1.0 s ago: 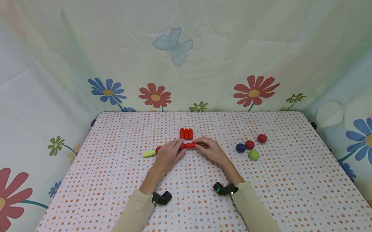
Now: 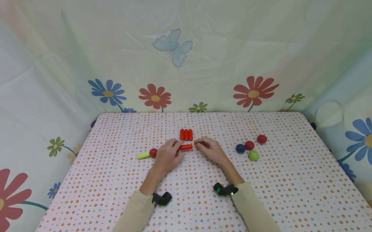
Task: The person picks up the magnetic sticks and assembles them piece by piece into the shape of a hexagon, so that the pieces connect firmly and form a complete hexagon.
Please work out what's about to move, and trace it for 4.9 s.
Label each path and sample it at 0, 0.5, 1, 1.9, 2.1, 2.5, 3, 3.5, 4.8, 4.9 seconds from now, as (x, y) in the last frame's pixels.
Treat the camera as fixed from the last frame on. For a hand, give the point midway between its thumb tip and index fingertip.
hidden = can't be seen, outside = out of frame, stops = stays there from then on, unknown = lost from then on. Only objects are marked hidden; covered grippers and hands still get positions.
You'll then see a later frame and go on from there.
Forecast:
right hand: (203, 143) (203, 143) (203, 144) (202, 145) (202, 145) (202, 145) (204, 144) (212, 142) (241, 139) (241, 139)

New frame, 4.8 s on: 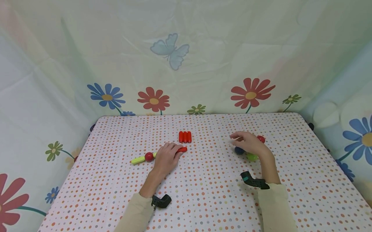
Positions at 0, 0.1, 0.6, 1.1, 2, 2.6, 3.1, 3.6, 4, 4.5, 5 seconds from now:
blue magnetic ball: (239, 150) (239, 150) (239, 150) (236, 146) (226, 144) (224, 144) (217, 143) (202, 147) stops
right hand: (239, 140) (239, 140) (238, 141) (239, 138) (229, 144) (228, 145) (220, 144) (206, 148) stops

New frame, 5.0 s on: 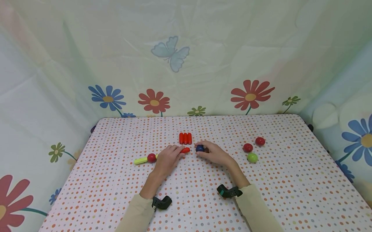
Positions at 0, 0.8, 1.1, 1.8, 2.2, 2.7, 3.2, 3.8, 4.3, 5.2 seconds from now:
yellow-green magnetic stick: (141, 160) (141, 160) (141, 161) (142, 160) (142, 160) (140, 160) (138, 160) (134, 169) (133, 171) (131, 170)
red magnetic ball: (152, 158) (152, 158) (152, 158) (152, 158) (152, 158) (151, 157) (148, 157) (145, 164) stops
yellow-green magnetic stick: (157, 156) (157, 156) (157, 156) (158, 155) (158, 156) (156, 155) (155, 155) (152, 162) stops
red magnetic stick: (185, 151) (185, 151) (185, 151) (186, 151) (186, 151) (185, 150) (182, 149) (179, 151) stops
blue magnetic ball: (200, 149) (198, 148) (197, 148) (195, 148) (195, 149) (193, 148) (191, 147) (186, 148) (185, 148) (183, 147)

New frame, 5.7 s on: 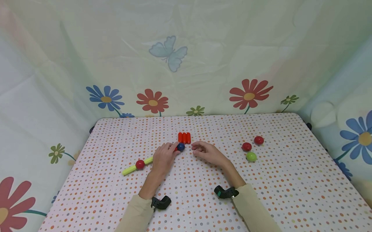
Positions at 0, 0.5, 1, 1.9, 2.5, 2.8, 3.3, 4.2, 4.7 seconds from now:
yellow-green magnetic stick: (129, 170) (129, 170) (129, 169) (130, 169) (129, 168) (129, 169) (128, 170) (124, 171) (119, 173)
red magnetic ball: (140, 164) (140, 164) (140, 164) (141, 164) (140, 163) (140, 164) (139, 164) (134, 166) (131, 167)
yellow-green magnetic stick: (149, 160) (150, 160) (150, 160) (149, 161) (149, 160) (149, 160) (148, 161) (145, 161) (141, 162)
blue magnetic ball: (181, 147) (182, 147) (182, 148) (182, 148) (182, 149) (181, 147) (181, 146) (173, 145) (171, 144)
red magnetic stick: (188, 138) (188, 138) (188, 138) (191, 139) (191, 140) (191, 141) (190, 143) (185, 145) (181, 145)
right hand: (200, 149) (200, 147) (199, 145) (198, 139) (199, 139) (198, 141) (197, 142) stops

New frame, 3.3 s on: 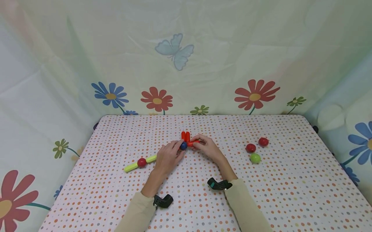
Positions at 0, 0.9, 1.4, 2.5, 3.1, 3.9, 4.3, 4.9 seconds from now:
yellow-green magnetic stick: (131, 168) (127, 168) (122, 171) stops
red magnetic ball: (142, 162) (137, 164) (134, 165) stops
blue magnetic ball: (184, 146) (177, 144) stops
red magnetic stick: (194, 142) (189, 144) (185, 144) stops
right hand: (200, 142) (198, 144) (198, 142) (199, 143) (199, 143) (211, 138) (223, 133) (247, 134)

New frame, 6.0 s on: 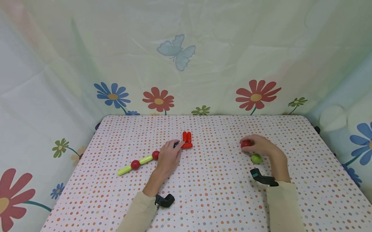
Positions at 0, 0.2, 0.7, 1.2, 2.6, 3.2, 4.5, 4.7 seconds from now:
yellow-green magnetic stick: (124, 170) (124, 170) (124, 170) (125, 168) (149, 186) (158, 192) (184, 191) (188, 191)
red magnetic ball: (135, 164) (135, 164) (135, 164) (136, 164) (152, 176) (158, 179) (176, 185) hidden
yellow-green magnetic stick: (146, 160) (146, 160) (146, 159) (147, 159) (155, 168) (158, 168) (163, 171) (164, 172)
red magnetic ball: (156, 155) (156, 155) (156, 155) (157, 155) (158, 154) (158, 156) (158, 166) (159, 169)
red magnetic stick: hidden hidden hidden hidden (168, 151) (167, 153) (166, 159) (166, 160)
blue magnetic ball: (176, 144) (176, 144) (177, 145) (177, 145) (178, 147) (177, 149) (174, 151) (173, 152)
red magnetic ball: (246, 144) (240, 142) (201, 145) (199, 146) (199, 147) (198, 148) (195, 150) (193, 151)
left hand: (191, 145) (191, 146) (192, 146) (193, 146) (168, 158) (168, 158) (184, 192) (187, 194)
right hand: (249, 145) (243, 143) (207, 145) (203, 146) (202, 148) (202, 149) (197, 151) (196, 152)

